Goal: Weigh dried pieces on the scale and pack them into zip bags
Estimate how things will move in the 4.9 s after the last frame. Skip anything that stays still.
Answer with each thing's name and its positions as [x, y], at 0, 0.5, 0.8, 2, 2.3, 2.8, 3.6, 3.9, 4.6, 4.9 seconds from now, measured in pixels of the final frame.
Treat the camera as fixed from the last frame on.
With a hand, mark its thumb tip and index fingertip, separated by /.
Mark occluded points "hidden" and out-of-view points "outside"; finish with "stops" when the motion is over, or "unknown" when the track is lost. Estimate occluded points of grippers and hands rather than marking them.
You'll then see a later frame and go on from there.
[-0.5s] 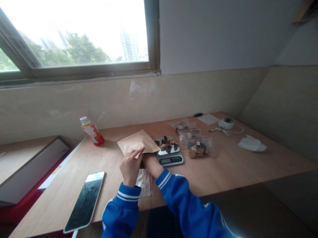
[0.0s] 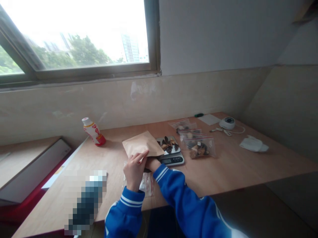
brown kraft paper pouch: [143, 146] [141, 146] [139, 146] [130, 141] stops
clear zip bag with red seal: [146, 182] [146, 182] [146, 182] [140, 177] [145, 178] [147, 177] [143, 180] [143, 180] [151, 179] [151, 170]
left hand: [145, 157]/[148, 151] [141, 155]/[144, 150] [138, 153]/[141, 148] [149, 174]/[149, 165] [151, 169]/[150, 164] [153, 171]/[154, 162] [144, 171]/[146, 162] [144, 171]/[146, 163] [150, 178]/[153, 166] [137, 166]/[140, 156]

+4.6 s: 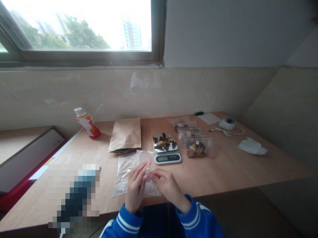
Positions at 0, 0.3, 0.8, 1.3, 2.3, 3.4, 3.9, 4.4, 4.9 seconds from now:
clear zip bag with red seal: [146, 177] [146, 168] [149, 147] [150, 150] [150, 150] [148, 150] [147, 150] [148, 151] [149, 153]
tan dried slice: hidden hidden hidden hidden [163, 142] [163, 142] [164, 142] [168, 135] hidden
left hand: [145, 175]/[148, 164] [131, 162]/[135, 152] [137, 149]/[138, 140] [142, 151]/[144, 143] [142, 151]/[143, 141] [140, 149]/[140, 142] stops
right hand: [150, 174]/[146, 177] [167, 161]/[161, 165] [168, 147]/[172, 140] [170, 146]/[171, 140] [170, 138]/[165, 134] [165, 140]/[164, 134] [163, 145]/[163, 140] [167, 137]/[168, 135] [158, 136]/[157, 129]

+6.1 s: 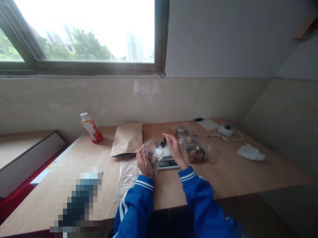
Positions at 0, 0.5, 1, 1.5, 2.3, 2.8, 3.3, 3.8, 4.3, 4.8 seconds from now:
clear zip bag with red seal: [152, 157] [152, 157] [151, 156] [152, 156] [147, 158] [148, 157] [148, 158] [148, 158] [154, 156] [159, 162]
dark dried pieces: [163, 142] [163, 142] [164, 142] [166, 136] [150, 154] [151, 155] hidden hidden hidden hidden
small dark dried piece: hidden hidden hidden hidden [157, 144] [154, 136] hidden hidden hidden hidden
left hand: [143, 152]/[144, 146] [142, 152]/[144, 146] [142, 151]/[143, 146] [141, 151]/[143, 146] [135, 152]/[139, 147] [137, 151]/[140, 147] [136, 151]/[140, 147] [136, 151]/[139, 147] [141, 148]/[147, 146] [157, 151]/[160, 147]
right hand: [166, 139]/[162, 135] [170, 140]/[167, 137] [162, 142]/[160, 139] [163, 137]/[163, 135] [157, 147]/[154, 143] [156, 142]/[154, 140] [154, 153]/[154, 153] [155, 154]/[151, 148] [163, 145]/[157, 141] [165, 153]/[163, 150]

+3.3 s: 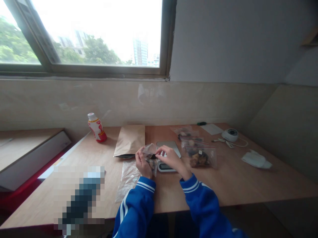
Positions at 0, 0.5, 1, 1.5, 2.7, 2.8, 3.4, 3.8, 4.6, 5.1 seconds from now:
clear zip bag with red seal: [150, 159] [150, 159] [156, 158] [161, 164] [172, 165] [173, 166] [175, 166] [175, 166] [176, 167] [177, 168]
left hand: [139, 152]/[143, 148] [139, 152]/[142, 148] [143, 149]/[149, 148] [159, 153]/[163, 150] [161, 153]/[163, 153] [162, 153]/[164, 151] [163, 155]/[161, 156] stops
right hand: [156, 155]/[156, 155] [158, 156]/[153, 150] [166, 147]/[160, 143] [167, 155]/[165, 152] [186, 155]/[183, 156] [188, 155]/[186, 157] [191, 155]/[189, 158] [192, 156]/[189, 157] [193, 159]/[190, 160] [194, 159]/[191, 160]

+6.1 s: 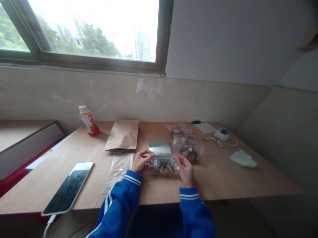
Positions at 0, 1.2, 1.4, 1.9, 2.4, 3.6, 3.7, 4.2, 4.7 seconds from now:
left hand: [155, 155]/[153, 155] [157, 157]/[155, 159] [157, 157]/[155, 159] [160, 159]/[159, 153] [160, 159]/[158, 159] [161, 160]/[160, 161] [161, 159]/[160, 160] [164, 159]/[164, 158] [162, 158]/[163, 159]
right hand: [176, 157]/[175, 157] [171, 159]/[171, 160] [171, 159]/[171, 159] [168, 160]/[166, 159] [168, 160]/[167, 161] [166, 161]/[166, 163] [166, 161]/[166, 163] [166, 160]/[164, 160] [168, 158]/[165, 162]

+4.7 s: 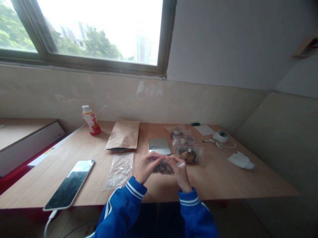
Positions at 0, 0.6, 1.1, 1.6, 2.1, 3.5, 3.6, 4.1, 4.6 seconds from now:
brown kraft paper pouch: [124, 136] [124, 136] [124, 136] [125, 135] [130, 133] [134, 141] [135, 141] [133, 137] [133, 138]
clear zip bag with red seal: [162, 165] [165, 172] [190, 158] [192, 159] [191, 155] stops
dark dried slice with pale edge: hidden hidden hidden hidden hidden [137, 154] [138, 153] [160, 148] [162, 145]
left hand: [163, 157]/[163, 159] [157, 151]/[161, 162] [149, 150]/[155, 155] [117, 151]/[119, 139] [125, 139]/[128, 137] [133, 148]/[136, 143] [133, 149]/[136, 144] [130, 149]/[132, 143] [129, 149]/[132, 144]
right hand: [168, 158]/[165, 162] [175, 158]/[167, 161] [197, 147]/[194, 146] [190, 163]/[196, 154] [159, 159]/[155, 151] [137, 155]/[131, 153] [138, 156]/[131, 154] [158, 149]/[157, 143] [162, 147]/[161, 143]

